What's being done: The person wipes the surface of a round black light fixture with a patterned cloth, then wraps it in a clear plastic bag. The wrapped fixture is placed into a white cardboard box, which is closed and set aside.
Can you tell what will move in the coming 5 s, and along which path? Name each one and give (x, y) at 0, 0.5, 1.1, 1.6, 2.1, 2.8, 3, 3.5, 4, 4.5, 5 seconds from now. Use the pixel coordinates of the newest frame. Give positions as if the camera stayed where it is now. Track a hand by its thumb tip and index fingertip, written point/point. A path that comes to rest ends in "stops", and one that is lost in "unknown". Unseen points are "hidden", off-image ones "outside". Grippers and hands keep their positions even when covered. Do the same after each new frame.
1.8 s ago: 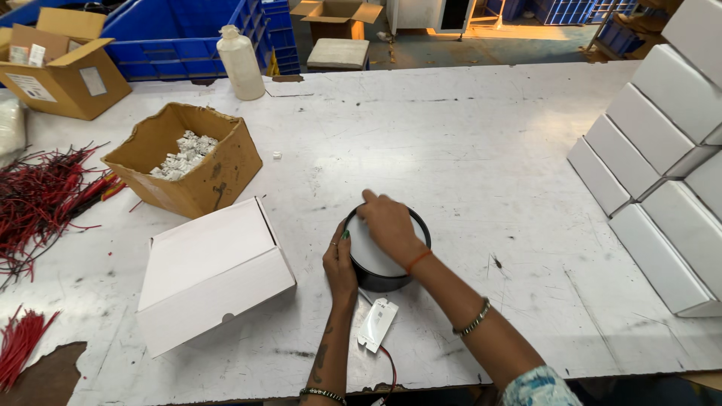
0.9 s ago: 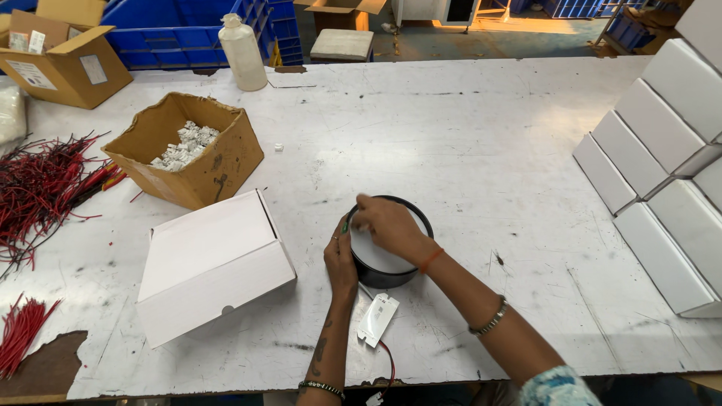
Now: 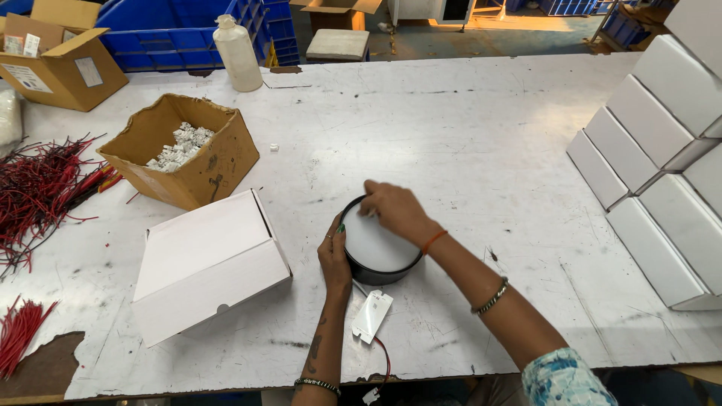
round black light fixture: (381, 240) (380, 238) (381, 238) (381, 236) (382, 240) (379, 236) (379, 237) (379, 236) (382, 236) (389, 215) (355, 182)
patterned cloth: (368, 212) (407, 254) (375, 210) (391, 264) (395, 260) (401, 254) (395, 213) (383, 263) (482, 242) (485, 237) (485, 235)
left hand: (341, 230)/(341, 213) (339, 229)/(343, 213) (341, 228)/(341, 213) (340, 229)/(341, 212) (339, 229)/(340, 212) (338, 228)/(339, 212) (338, 229)/(338, 214) (337, 232)/(337, 213) (344, 232)/(343, 213) (376, 215)/(358, 190) (382, 216)/(396, 197)
right hand: (372, 211)/(367, 217) (415, 255)/(404, 259) (379, 213)/(372, 214) (395, 261)/(386, 269) (365, 214)/(355, 219) (407, 252)/(396, 257) (396, 212)/(391, 215) (387, 259)/(381, 266) (481, 244)/(474, 231) (484, 240)/(483, 229) (487, 237)/(486, 226)

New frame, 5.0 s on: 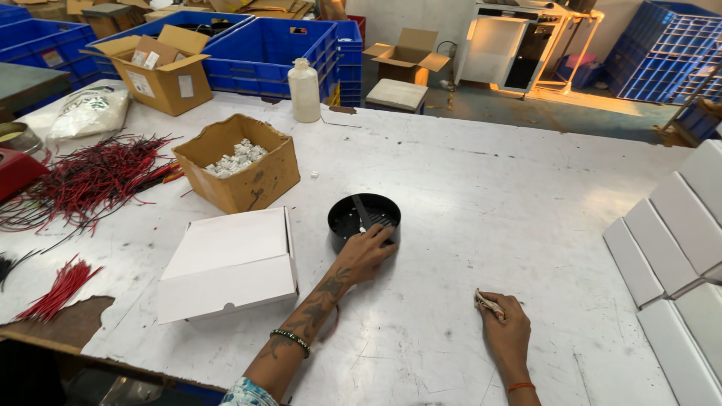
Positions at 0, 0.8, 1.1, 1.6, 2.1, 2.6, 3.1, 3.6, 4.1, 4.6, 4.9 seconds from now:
patterned cloth: (489, 304) (489, 306) (488, 308) (499, 302) (494, 299) (350, 172) (319, 161) stops
small white LED driver with wires: hidden hidden (342, 280) (355, 276) (356, 289) (337, 280) (352, 310) (368, 343) stops
left hand: (380, 260)/(397, 245) (366, 293)/(362, 248) (338, 296)/(332, 265) (353, 284)/(345, 263) (348, 296)/(342, 278) (330, 272)/(327, 270) (331, 267)/(332, 268) (348, 282)/(345, 279) (287, 335)/(289, 321) (255, 303)/(240, 281) (249, 281)/(246, 268)
right hand: (481, 305)/(482, 294) (477, 305)/(479, 294) (477, 306)/(478, 296) (488, 298)/(493, 288) (488, 298)/(495, 283) (318, 153)/(315, 161) (332, 249)/(339, 240) (371, 247)/(381, 245) (348, 266)/(361, 276) (308, 326)/(304, 314) (305, 336)/(285, 302)

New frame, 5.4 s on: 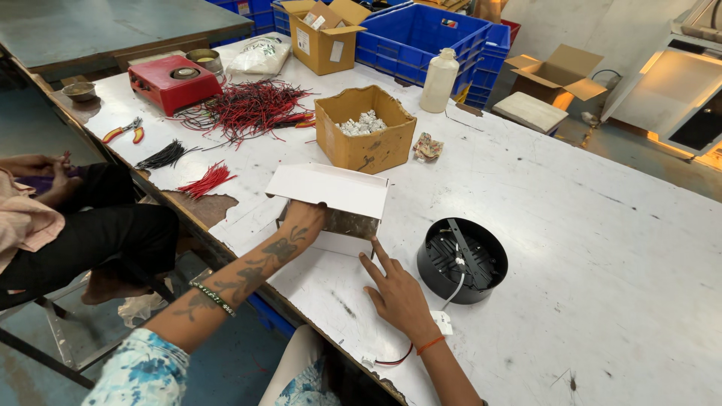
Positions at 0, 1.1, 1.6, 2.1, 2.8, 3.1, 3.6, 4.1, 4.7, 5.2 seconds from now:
round black light fixture: (463, 261) (463, 261) (463, 261) (463, 261) (441, 258) (446, 260) (467, 259) (474, 256) (450, 261) (433, 275)
clear plastic bag: hidden (343, 316) (330, 342) (287, 394) (251, 341) (182, 289) (301, 152) (410, 140) (475, 155) (462, 169)
small white LED driver with wires: (441, 324) (441, 324) (441, 324) (441, 324) (441, 324) (441, 324) (422, 337) (447, 343) (450, 336) (442, 336)
left hand: (331, 215)/(333, 202) (294, 309)/(313, 297) (249, 339)/(262, 329) outside/(329, 368) (223, 347)/(224, 308) (222, 320)/(216, 288) (365, 200)/(391, 143) (450, 192)/(483, 189) (465, 212)/(490, 227) (449, 226)/(480, 230)
right hand: (366, 291)/(362, 255) (384, 264)/(370, 257) (392, 295)/(389, 294) (338, 358)/(352, 340) (416, 285)/(458, 269) (423, 274)/(461, 279) (452, 290)/(479, 295) (456, 300)/(495, 288) (437, 298)/(473, 287) (451, 284)/(461, 285)

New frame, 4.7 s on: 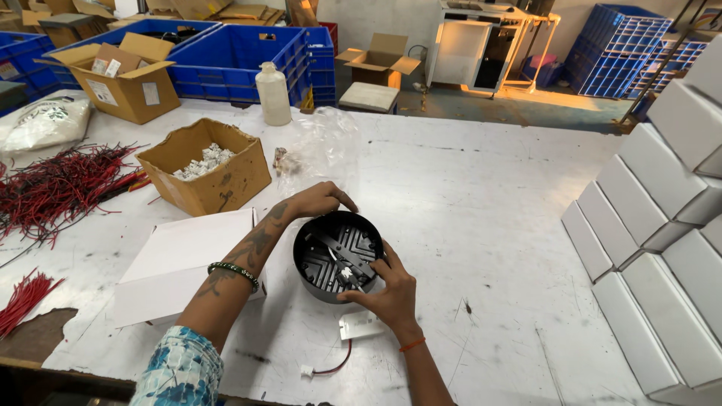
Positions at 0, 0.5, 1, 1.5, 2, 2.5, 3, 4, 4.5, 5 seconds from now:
round black light fixture: (338, 257) (330, 276) (331, 279) (331, 279) (331, 279) (330, 276) (332, 278) (382, 261) (396, 259) (393, 262)
clear plastic bag: (319, 152) (314, 169) (389, 207) (388, 226) (374, 215) (336, 199) (337, 199) (337, 224) (345, 287) (323, 218)
small white LED driver with wires: (362, 325) (359, 328) (359, 328) (359, 328) (359, 328) (359, 328) (357, 332) (386, 324) (395, 320) (400, 322)
left hand: (333, 207)/(360, 211) (326, 225)/(354, 217) (368, 264)/(399, 263) (335, 208)/(344, 196) (322, 212)/(352, 184) (296, 190)/(313, 156) (289, 196)/(306, 158) (304, 227)/(328, 199) (340, 275)/(331, 249) (300, 253)/(288, 228)
right hand: (338, 297)/(366, 270) (348, 277)/(357, 273) (398, 252)/(403, 245) (391, 262)/(382, 261) (399, 253)/(398, 235) (329, 298)/(348, 271) (351, 280)/(357, 278) (420, 262)/(412, 268) (435, 262)/(425, 265) (435, 263)/(425, 270)

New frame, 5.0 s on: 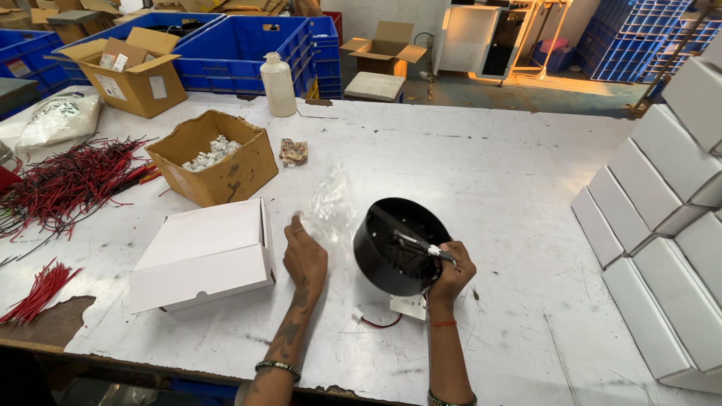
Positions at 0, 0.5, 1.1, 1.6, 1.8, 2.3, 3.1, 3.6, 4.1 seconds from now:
round black light fixture: (402, 247) (371, 275) (406, 300) (497, 351) (444, 349) (381, 340) (382, 296) (376, 319) (377, 324)
clear plastic bag: (332, 205) (332, 211) (322, 213) (321, 224) (324, 230) (325, 229) (335, 220) (327, 221) (332, 234)
small white LED driver with wires: (408, 306) hidden hidden hidden hidden outside (388, 363) (394, 386) outside
left hand: (310, 240)/(297, 216) (313, 243)/(277, 220) (303, 242)/(267, 216) (297, 248)/(261, 220) (297, 253)/(266, 224) (296, 251)/(258, 223) (304, 236)/(297, 247) (302, 239)/(279, 231) (302, 240)/(277, 222)
right hand: (443, 247)/(433, 254) (407, 254)/(407, 270) (447, 291)/(436, 286) (531, 365)/(535, 351) (481, 355)/(471, 353) (408, 327)/(400, 342) (396, 286)/(389, 289) (386, 321)/(383, 325) (293, 317)/(322, 253)

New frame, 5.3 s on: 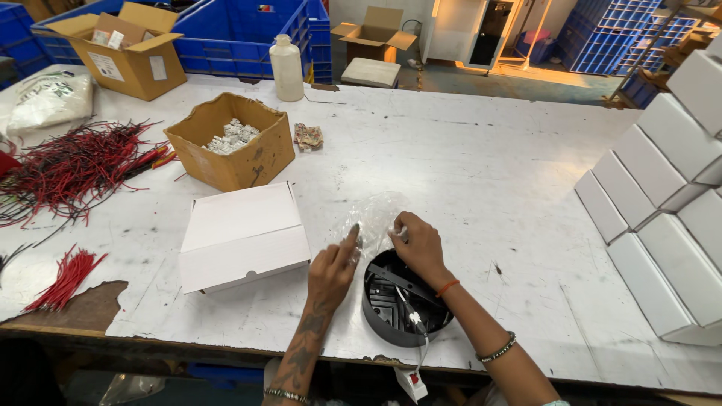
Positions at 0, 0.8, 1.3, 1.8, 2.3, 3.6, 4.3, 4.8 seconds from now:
clear plastic bag: (375, 221) (390, 221) (387, 218) (388, 207) (384, 214) (388, 205) (396, 202) (396, 211)
left hand: (359, 250)/(360, 238) (359, 276)/(374, 241) (357, 275)/(385, 244) (354, 274)/(380, 242) (354, 273)/(380, 239) (355, 273)/(380, 238) (354, 277)/(380, 237) (353, 288)/(369, 253)
right hand: (389, 231)/(399, 230) (420, 236)/(414, 238) (393, 253)/(418, 229) (378, 232)/(381, 219) (415, 233)/(432, 225) (422, 271)/(429, 244) (438, 253)/(437, 249) (427, 256)/(428, 254)

